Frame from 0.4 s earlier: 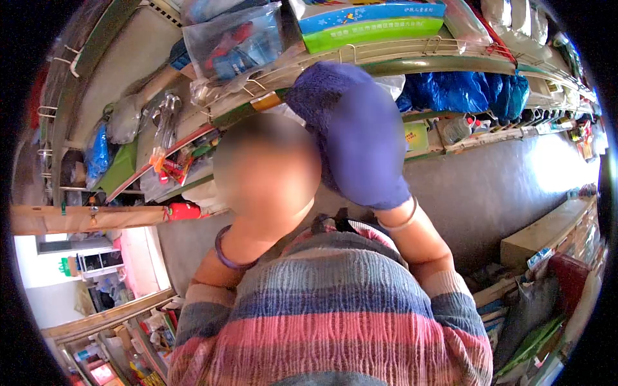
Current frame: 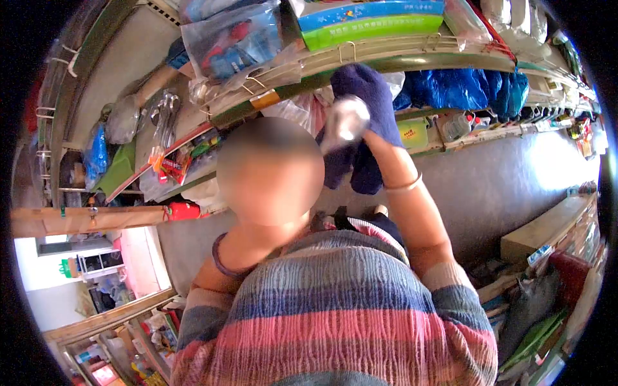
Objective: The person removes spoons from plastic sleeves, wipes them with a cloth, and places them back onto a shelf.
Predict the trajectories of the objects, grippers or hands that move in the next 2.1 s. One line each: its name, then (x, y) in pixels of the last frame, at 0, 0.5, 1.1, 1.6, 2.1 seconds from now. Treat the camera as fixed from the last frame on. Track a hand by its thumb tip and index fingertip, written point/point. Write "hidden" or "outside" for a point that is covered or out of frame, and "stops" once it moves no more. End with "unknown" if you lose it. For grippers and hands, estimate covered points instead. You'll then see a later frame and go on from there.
dark blue cloth: (370, 121) (360, 125) (362, 124) (359, 111) (354, 114)
metal spoon: (338, 130) (314, 115) (315, 124) (313, 120) (303, 112)
left hand: (310, 165)/(301, 161) (297, 151)/(292, 146) (298, 152)/(291, 148) (295, 150)/(287, 147) (283, 147)/(276, 143)
right hand: (335, 89)/(337, 83) (317, 120)/(314, 98) (321, 113)/(321, 94) (318, 111)/(322, 83) (310, 111)/(308, 93)

